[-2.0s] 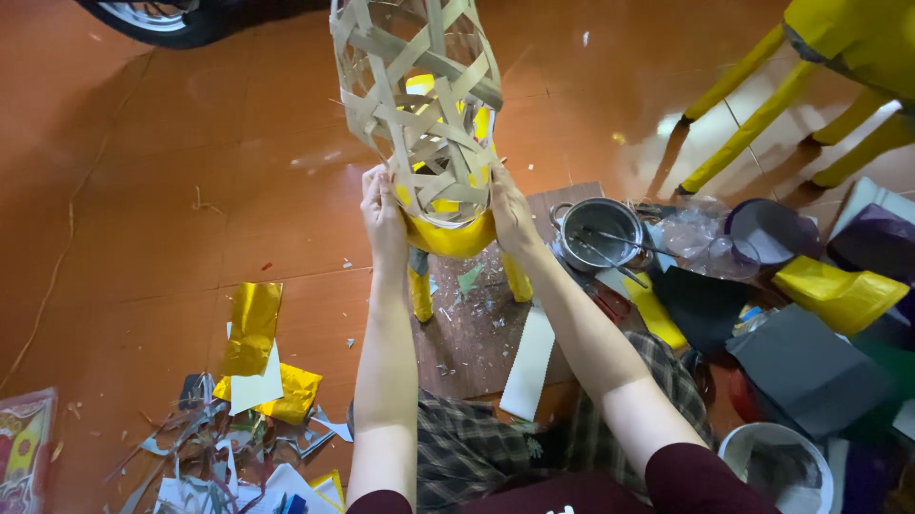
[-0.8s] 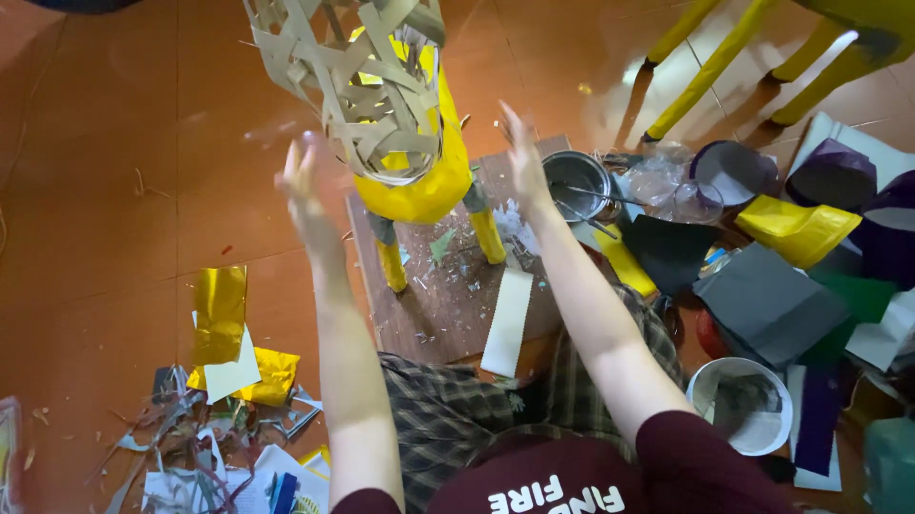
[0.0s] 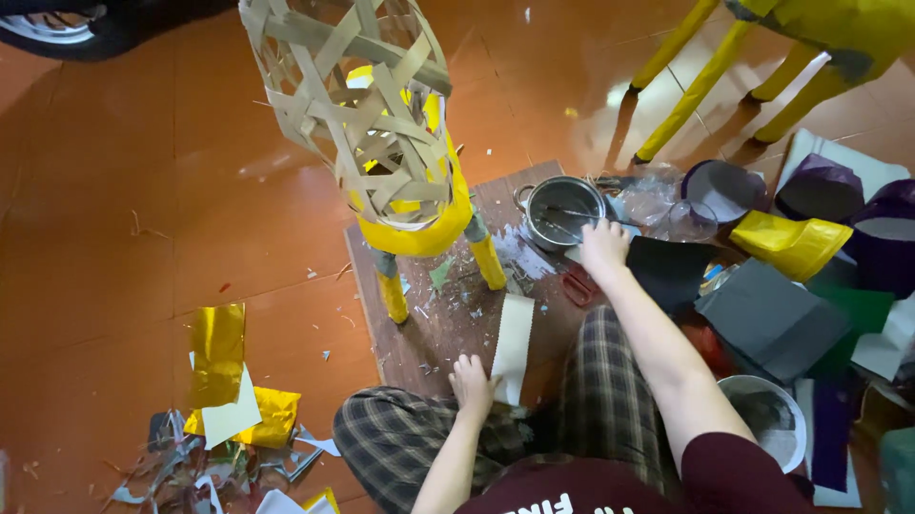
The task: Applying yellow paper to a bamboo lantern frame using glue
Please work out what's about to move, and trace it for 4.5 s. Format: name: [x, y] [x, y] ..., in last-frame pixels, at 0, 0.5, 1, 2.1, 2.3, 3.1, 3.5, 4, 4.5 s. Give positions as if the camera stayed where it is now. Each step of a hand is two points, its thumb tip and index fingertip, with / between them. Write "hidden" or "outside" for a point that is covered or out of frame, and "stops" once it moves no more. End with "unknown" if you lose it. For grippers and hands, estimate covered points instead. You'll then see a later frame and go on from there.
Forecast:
yellow paper strip with white back: [512, 348] [503, 343] [510, 337] [407, 321] [407, 321] [411, 312] [394, 310] [416, 308] [442, 308]
thin glue brush: [575, 237] [571, 242] [554, 248] [444, 313] [420, 299] [464, 374] [434, 300] [451, 294] [505, 298]
left hand: [504, 376]/[478, 359] [492, 366]/[486, 357] [482, 362]/[487, 354] [451, 339]/[453, 338] [461, 346]/[457, 345] [453, 341]/[453, 346] [467, 344]/[457, 342] [459, 336]/[459, 338] [453, 354]/[462, 334]
right hand: [581, 246]/[587, 230] [586, 258]/[580, 247] [571, 272]/[564, 272] [512, 328]/[485, 318] [480, 331]/[456, 301] [516, 402]/[512, 394] [479, 325]/[471, 315] [476, 322]/[474, 312] [521, 325]/[517, 307]

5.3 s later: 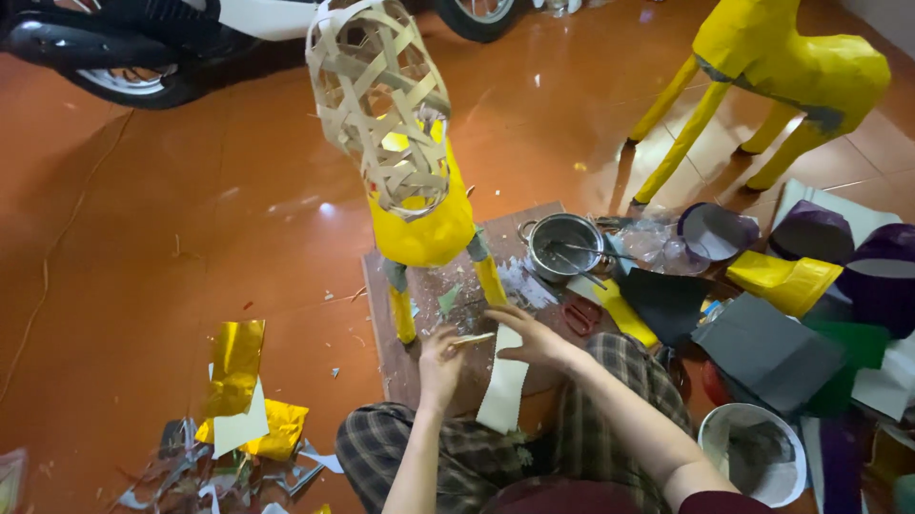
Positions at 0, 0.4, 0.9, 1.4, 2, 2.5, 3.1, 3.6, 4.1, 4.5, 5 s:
bamboo animal lantern frame partly covered in yellow paper: [409, 183] [409, 183] [409, 183] [410, 189] [413, 193] [410, 183] [418, 199] [422, 203] [418, 196] [407, 207] [441, 213]
yellow paper strip with white back: [473, 340] [444, 290] [412, 249] [440, 230] [444, 240] [439, 236] [451, 261] [465, 259] [453, 258] [443, 261] [443, 258]
left hand: [468, 344]/[467, 340] [394, 295]/[393, 301] [355, 185]/[360, 187] [359, 178]/[359, 177] [378, 176]/[362, 170] [365, 180]/[374, 177] [360, 178]/[376, 183] [363, 181]/[378, 195] [372, 187]/[383, 180] [341, 194]/[359, 160] [512, 384]/[485, 380]
right hand: [497, 358]/[486, 311] [492, 289]/[496, 274] [446, 150]/[445, 118] [437, 151]/[445, 117] [453, 151]/[447, 140] [444, 148]/[427, 142] [443, 151]/[429, 151] [446, 146]/[439, 144] [452, 144]/[447, 135] [454, 148]/[451, 134] [505, 398]/[507, 400]

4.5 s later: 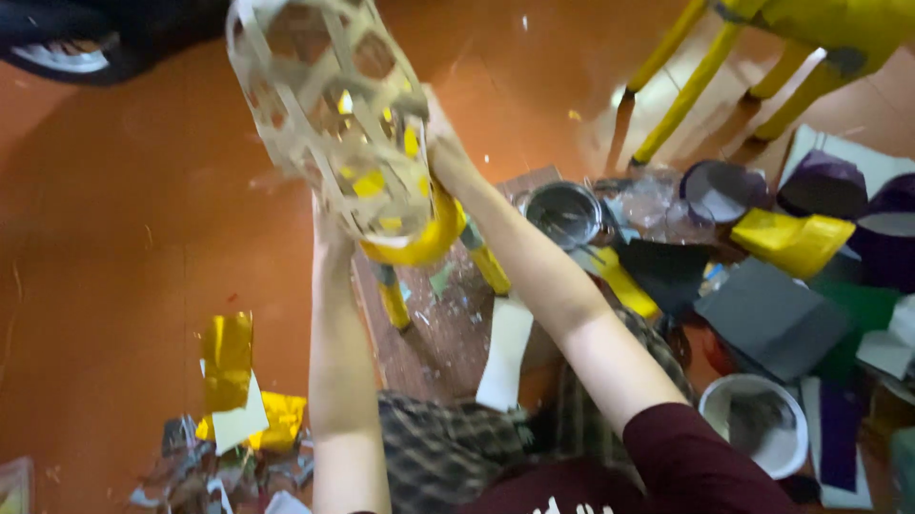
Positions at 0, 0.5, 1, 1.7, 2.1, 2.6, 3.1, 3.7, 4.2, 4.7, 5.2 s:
bamboo animal lantern frame partly covered in yellow paper: [383, 186] [422, 188] stops
yellow paper strip with white back: [505, 353] [524, 339] [522, 338] [503, 341] [479, 345] [473, 355] [471, 352] [471, 344] [470, 338] [465, 341] [462, 337]
thin glue brush: [584, 229] [584, 229] [600, 225] [580, 222] [575, 255] [578, 268] [584, 276] [549, 362] [487, 339] [437, 331] [472, 371]
left hand: [306, 176]/[325, 131] [515, 349]/[488, 346] [514, 367]/[496, 351] [493, 364]/[493, 357] [482, 365]/[469, 356] [472, 362]/[457, 359] [473, 361]/[464, 356] [475, 354]/[467, 345] [480, 351]/[469, 344] [484, 367]/[474, 355] [476, 356]/[476, 359]
right hand: [431, 108]/[427, 91] [509, 364]/[511, 366] [610, 246]/[611, 220] [585, 245]/[577, 230] [584, 288]/[584, 270] [594, 284]/[582, 284] [583, 290]/[587, 281] [579, 347]/[567, 348] [534, 355]/[535, 348] [501, 333]/[491, 329] [531, 395]/[516, 379]

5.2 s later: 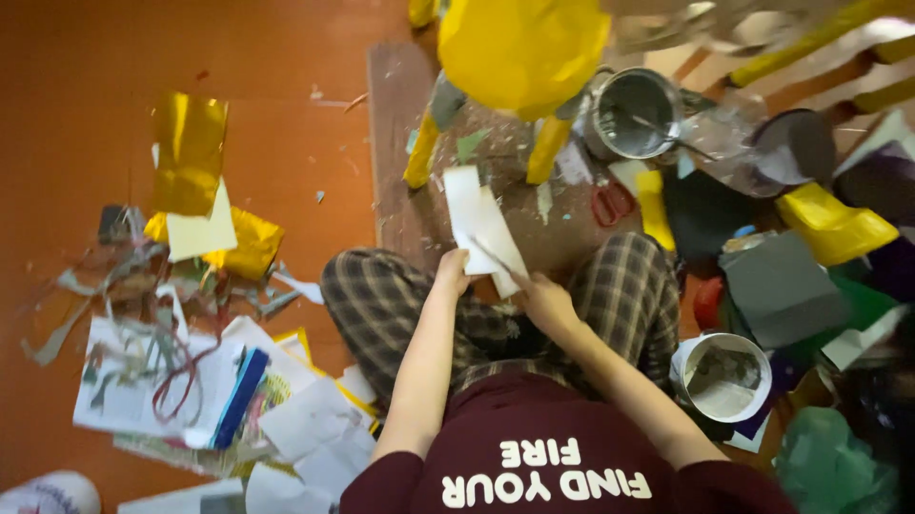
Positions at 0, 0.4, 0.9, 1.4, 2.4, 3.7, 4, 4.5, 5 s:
bamboo animal lantern frame partly covered in yellow paper: [526, 40] [526, 40] [526, 40] [526, 40] [526, 40] [526, 40] [526, 40] [526, 40] outside
yellow paper strip with white back: [469, 218] [471, 218] [468, 220] [474, 231] [469, 233] [526, 230] [535, 216] outside outside
thin glue brush: [495, 260] [517, 296] [539, 284] [498, 221] [496, 221] [728, 174] stops
left hand: [470, 241]/[466, 243] [476, 238]/[468, 245] [467, 244]/[474, 237] [470, 254]/[480, 248] [468, 253]/[465, 251] [517, 236]/[510, 232] [509, 218]/[519, 211] outside outside
right hand: [522, 295]/[510, 276] [535, 317]/[522, 306] [563, 312]/[552, 301] [524, 246]/[512, 232] [516, 250]/[515, 233] [536, 230]/[538, 231] [542, 245]/[542, 203] outside outside

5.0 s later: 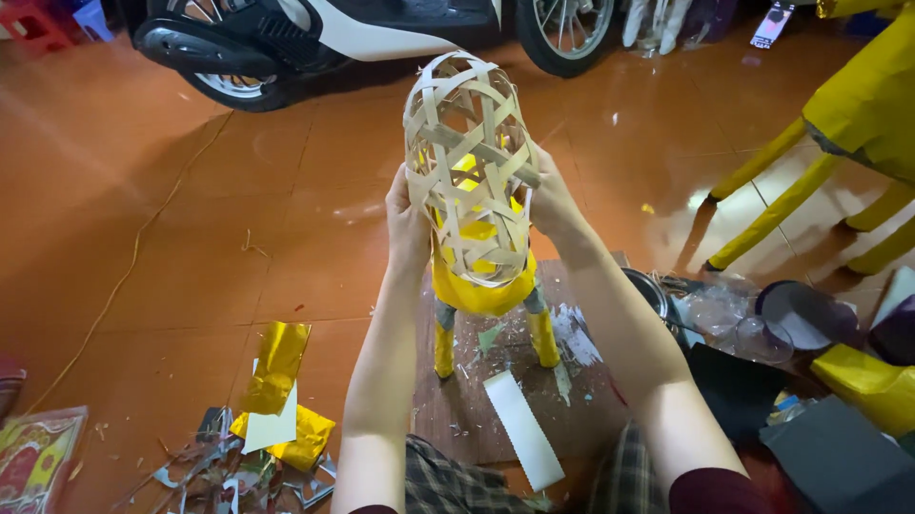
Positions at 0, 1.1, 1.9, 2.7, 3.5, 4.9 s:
bamboo animal lantern frame partly covered in yellow paper: [478, 228] [488, 231] [490, 228] [486, 246] [488, 270] [488, 270]
yellow paper strip with white back: [523, 430] [523, 430] [523, 430] [523, 430] [523, 430] [546, 446]
left hand: [439, 177]/[436, 165] [403, 160]/[408, 141] [433, 189]/[452, 181] [416, 163]/[419, 143] [359, 204]/[388, 159] [525, 471]/[524, 462]
right hand: [506, 154]/[503, 143] [492, 165]/[497, 153] [517, 180]/[522, 150] [511, 149]/[494, 134] [547, 191]/[526, 168] [553, 422]/[563, 413]

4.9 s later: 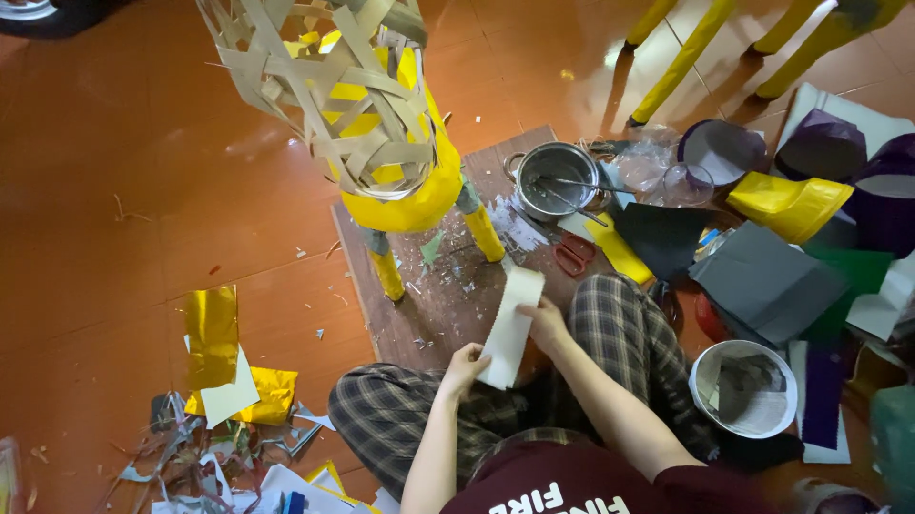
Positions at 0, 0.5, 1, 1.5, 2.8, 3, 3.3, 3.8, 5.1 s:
yellow paper strip with white back: [510, 327] [513, 332] [507, 328] [467, 311] [453, 316] [452, 319] [446, 303] stops
yellow paper strip with white back: hidden hidden [534, 322] [516, 340] stops
thin glue brush: [576, 208] [559, 195] [569, 197] [558, 188] [427, 290] [451, 331] [469, 340] [454, 299] [567, 206]
left hand: [496, 354]/[494, 346] [492, 357]/[491, 343] [478, 342]/[483, 333] [450, 332]/[452, 333] [461, 333]/[463, 340] [461, 345]/[463, 348] [453, 330]/[456, 333] [453, 333]/[457, 334] [436, 306]/[439, 292]
right hand: [514, 304]/[521, 293] [549, 219]/[560, 209] [578, 208]/[582, 212] [581, 221]/[580, 212] [484, 306]/[471, 294] [509, 358]/[496, 344] [527, 364]/[522, 356] [487, 315]/[478, 303] [505, 265]/[495, 289]

